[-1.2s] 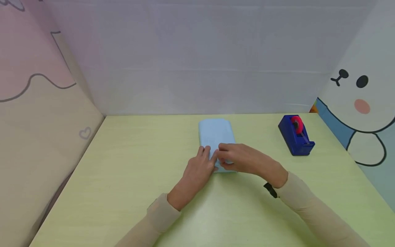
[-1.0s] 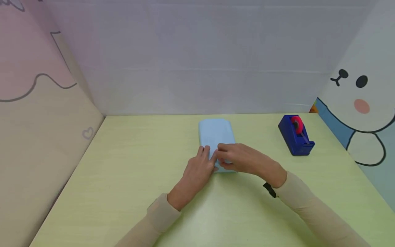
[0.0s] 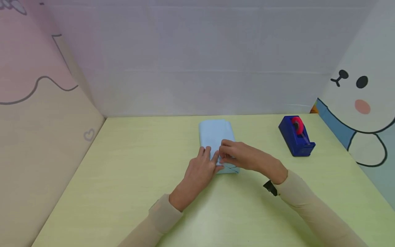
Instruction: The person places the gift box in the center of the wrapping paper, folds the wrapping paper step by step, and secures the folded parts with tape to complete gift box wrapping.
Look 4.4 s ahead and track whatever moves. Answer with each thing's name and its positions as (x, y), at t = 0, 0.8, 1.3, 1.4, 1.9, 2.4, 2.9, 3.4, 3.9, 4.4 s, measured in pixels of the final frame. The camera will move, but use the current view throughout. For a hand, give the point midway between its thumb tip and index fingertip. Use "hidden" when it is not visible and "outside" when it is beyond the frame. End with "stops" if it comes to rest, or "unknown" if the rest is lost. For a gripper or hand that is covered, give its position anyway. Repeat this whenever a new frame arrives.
left hand: (220, 160) (220, 160) (220, 160) (219, 160) (219, 160) (219, 162) (217, 163) (215, 163) (213, 157) (208, 152)
right hand: (222, 161) (221, 157) (222, 161) (223, 162) (225, 166) (226, 166) (229, 167) (230, 166) (232, 157) (234, 152)

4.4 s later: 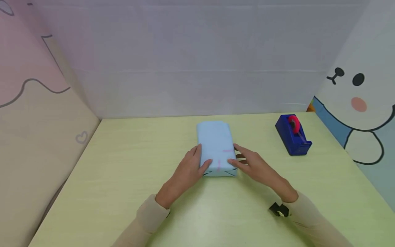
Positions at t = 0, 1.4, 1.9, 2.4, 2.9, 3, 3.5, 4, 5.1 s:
gift box in light blue wrapping paper: (217, 149) (217, 150) (217, 152) (219, 154) (221, 157) stops
left hand: (204, 153) (203, 157) (203, 159) (202, 157) (203, 162) (203, 160) (206, 159) stops
right hand: (231, 152) (231, 159) (233, 162) (233, 161) (234, 160) (233, 160) (231, 160) (235, 157) (225, 178)

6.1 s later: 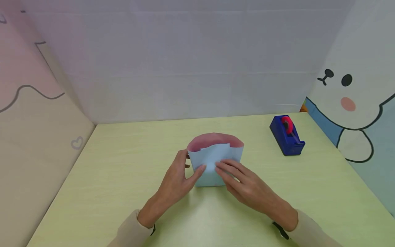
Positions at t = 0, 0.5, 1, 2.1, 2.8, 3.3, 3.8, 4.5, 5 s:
left hand: (198, 159) (206, 167) (209, 166) (190, 148) (196, 153) (197, 152) stops
right hand: (219, 177) (217, 175) (217, 171) (215, 164) (230, 149) (226, 154) stops

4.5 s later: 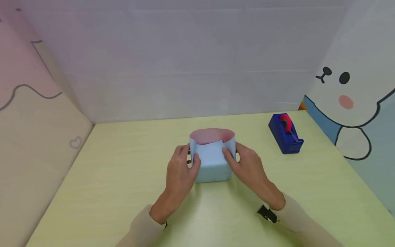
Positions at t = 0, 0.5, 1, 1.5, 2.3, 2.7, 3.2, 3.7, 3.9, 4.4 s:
right hand: (226, 152) (227, 152) (227, 151) (226, 151) (224, 150) (224, 147) (227, 148) (222, 148) (223, 147) (229, 141)

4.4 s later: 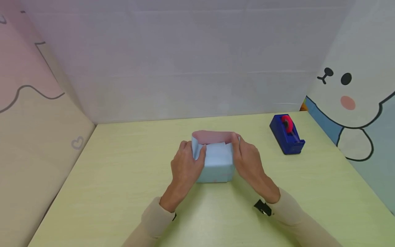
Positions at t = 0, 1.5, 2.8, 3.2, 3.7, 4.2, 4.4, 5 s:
left hand: (199, 148) (197, 145) (211, 164) stops
right hand: (230, 142) (225, 148) (225, 149) (231, 153) (231, 155) (231, 154) (230, 154) (226, 154)

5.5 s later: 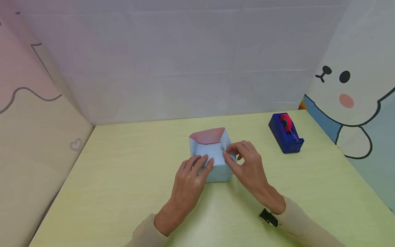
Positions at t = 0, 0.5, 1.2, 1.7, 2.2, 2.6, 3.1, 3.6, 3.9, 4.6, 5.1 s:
right hand: (225, 153) (225, 153) (225, 154) (224, 154) (221, 156) (219, 155) (218, 156) (220, 153) (222, 152) (223, 146) (222, 143)

